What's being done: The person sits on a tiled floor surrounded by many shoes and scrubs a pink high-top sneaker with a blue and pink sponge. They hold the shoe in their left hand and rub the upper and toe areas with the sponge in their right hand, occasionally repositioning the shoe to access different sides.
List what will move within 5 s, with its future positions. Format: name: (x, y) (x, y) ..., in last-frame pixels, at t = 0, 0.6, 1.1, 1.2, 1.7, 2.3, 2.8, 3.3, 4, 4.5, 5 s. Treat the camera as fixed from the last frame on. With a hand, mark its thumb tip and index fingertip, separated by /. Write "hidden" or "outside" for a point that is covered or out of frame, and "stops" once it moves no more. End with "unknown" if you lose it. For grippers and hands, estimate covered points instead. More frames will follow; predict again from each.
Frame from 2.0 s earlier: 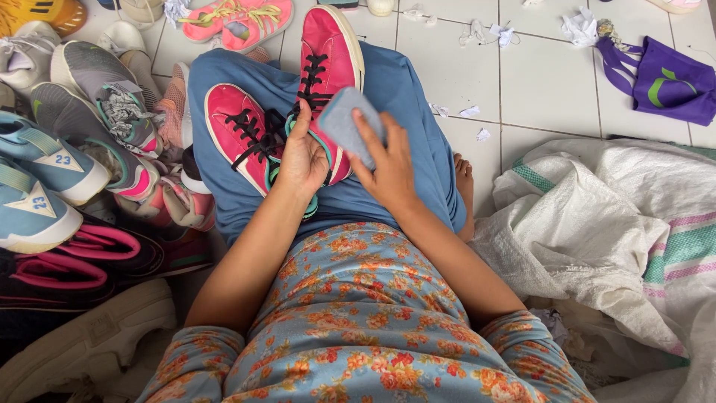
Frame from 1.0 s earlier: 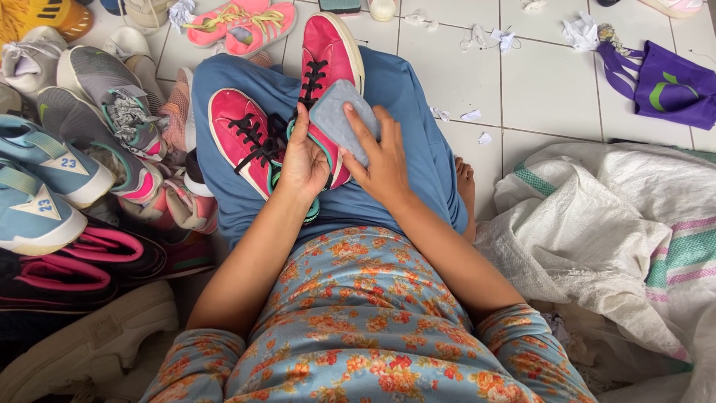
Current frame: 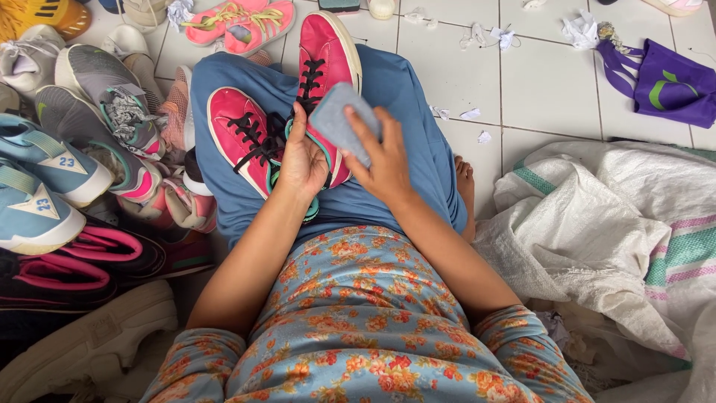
pink sneaker with black laces: (327, 92) (326, 95) (321, 98) (321, 98) (317, 97) (316, 99) (312, 97) (300, 93) (299, 92) stops
blue and pink sponge: (345, 122) (355, 123) (351, 126) (362, 120) (339, 141) (360, 126) (337, 147) (357, 126) (354, 120) (330, 135) (347, 116)
left hand: (296, 105)/(327, 108) (292, 104)/(325, 104) (287, 100)/(320, 101) (286, 100)/(320, 101) (285, 107)/(317, 106) (280, 99)/(315, 100) (274, 109)/(312, 109) (256, 102)/(294, 101) stops
right hand: (349, 145)/(357, 106) (354, 149)/(358, 112) (350, 153)/(350, 115) (357, 146)/(361, 109) (346, 162)/(343, 125) (356, 152)/(357, 115) (345, 168)/(340, 132) (353, 154)/(356, 118) (351, 150)/(354, 113) (338, 158)/(337, 121) (346, 144)/(348, 107)

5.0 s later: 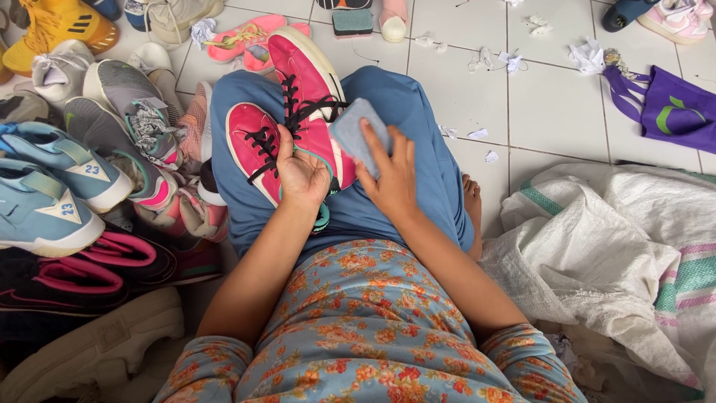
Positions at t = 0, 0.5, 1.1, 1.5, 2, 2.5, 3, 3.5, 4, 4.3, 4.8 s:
pink sneaker with black laces: (310, 107) (310, 107) (312, 107) (310, 106) (308, 106) (344, 96) (366, 118) (377, 144) (382, 147) (385, 149) (378, 142)
blue and pink sponge: (359, 134) (354, 145) (369, 141) (360, 149) (353, 144) (378, 126) (411, 113) (410, 120) (362, 133) (368, 140) (430, 122)
left hand: (277, 120)/(311, 116) (277, 122)/(311, 118) (277, 121)/(309, 120) (276, 124)/(307, 119) (279, 122)/(314, 120) (311, 135)/(331, 142) (352, 141)/(328, 175) (382, 173)/(349, 188) (387, 187)/(364, 193) (387, 187)/(376, 187) (379, 169)/(359, 190)
right hand: (357, 161)/(360, 126) (355, 170)/(356, 137) (363, 167)/(368, 132) (361, 174)/(361, 141) (354, 171)/(355, 138) (370, 152)/(380, 117) (402, 140)/(414, 102) (407, 152)/(408, 106) (374, 165)/(355, 123) (379, 171)/(365, 126) (415, 148)/(431, 110)

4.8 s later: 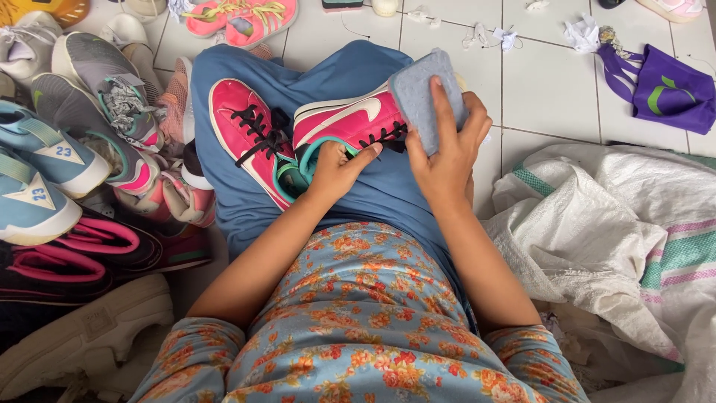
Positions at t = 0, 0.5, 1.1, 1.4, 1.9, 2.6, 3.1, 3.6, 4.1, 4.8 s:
pink sneaker with black laces: (371, 121) (372, 106) (361, 84) (350, 80) (335, 76) (320, 79) (310, 78) (302, 79) (300, 77) (322, 77)
blue and pink sponge: (427, 98) (398, 114) (401, 103) (383, 111) (361, 123) (361, 123) (342, 140) (358, 132) (345, 137) (344, 123)
left hand: (373, 149)/(352, 172) (366, 132)/(344, 165) (336, 117)/(327, 140) (317, 109)/(324, 118) (295, 100)/(315, 96) (275, 93)/(302, 88) (269, 99)/(299, 92) (261, 102)/(288, 95) (261, 99)/(292, 91) (278, 98)/(312, 91)
right hand: (411, 127)/(428, 85) (394, 139)/(410, 102) (390, 130)/(413, 92) (370, 138)/(390, 102) (356, 151)/(367, 115) (354, 154)/(364, 116) (346, 164)/(347, 127) (355, 158)/(360, 123) (348, 162)/(349, 126) (344, 149)/(350, 112)

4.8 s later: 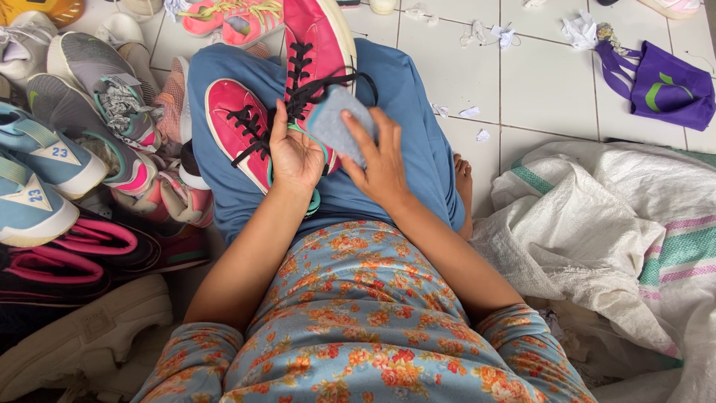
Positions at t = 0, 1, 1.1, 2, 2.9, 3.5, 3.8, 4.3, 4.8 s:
pink sneaker with black laces: (319, 78) (349, 84) (351, 86) (363, 111) (367, 124) (365, 128) (349, 139) (327, 164) (315, 161)
blue and pink sponge: (341, 124) (399, 78) (375, 91) (397, 96) (360, 108) (361, 93) (353, 88) (307, 134) (321, 145)
left hand: (275, 99)/(309, 92) (323, 111)/(315, 133) (325, 113)/(310, 143) (357, 133)/(320, 157) (369, 157)/(348, 164) (369, 160)/(344, 168) (359, 171)/(336, 183) (335, 202)/(333, 196) (322, 195)/(317, 194)
right hand: (342, 149)/(348, 113) (387, 110)/(403, 67) (374, 118)/(386, 77) (394, 128)/(395, 79) (369, 138)/(354, 84) (365, 126)/(350, 74) (357, 124)/(343, 67) (317, 170)/(291, 111) (323, 173)/(311, 120)

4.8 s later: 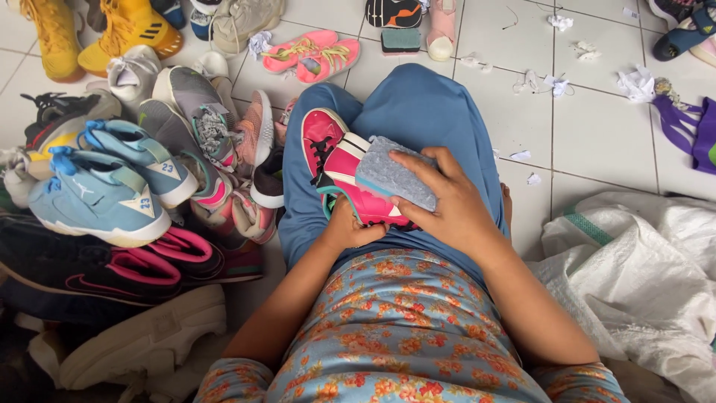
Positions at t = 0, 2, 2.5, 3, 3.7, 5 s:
pink sneaker with black laces: (383, 188) (398, 182) (399, 178) (399, 178) stops
blue and pink sponge: (398, 175) hidden outside (685, 311) (679, 308) (702, 324)
left hand: (386, 220)/(382, 219) (386, 210)/(381, 202) (387, 205)/(381, 200) (389, 205)/(383, 200) (387, 205)/(384, 200) (385, 204)/(376, 200)

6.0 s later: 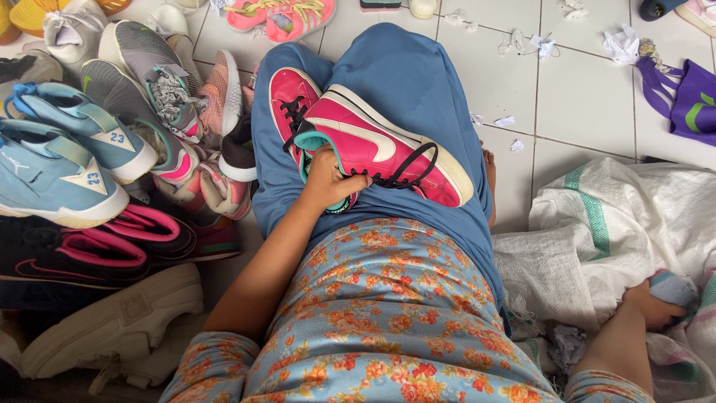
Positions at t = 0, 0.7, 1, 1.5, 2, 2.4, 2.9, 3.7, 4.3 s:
blue and pink sponge: (673, 289) (673, 289) (673, 289) (672, 289) (672, 289) (671, 289) (671, 293) (606, 222) (522, 130)
left hand: (372, 178)/(365, 173) (373, 178)/(365, 173) (372, 178)/(364, 174) (372, 179)/(364, 174) (373, 180)/(366, 174) (373, 180)/(362, 176) (372, 181)/(358, 180) (378, 180)/(360, 181) (376, 182)/(342, 184)

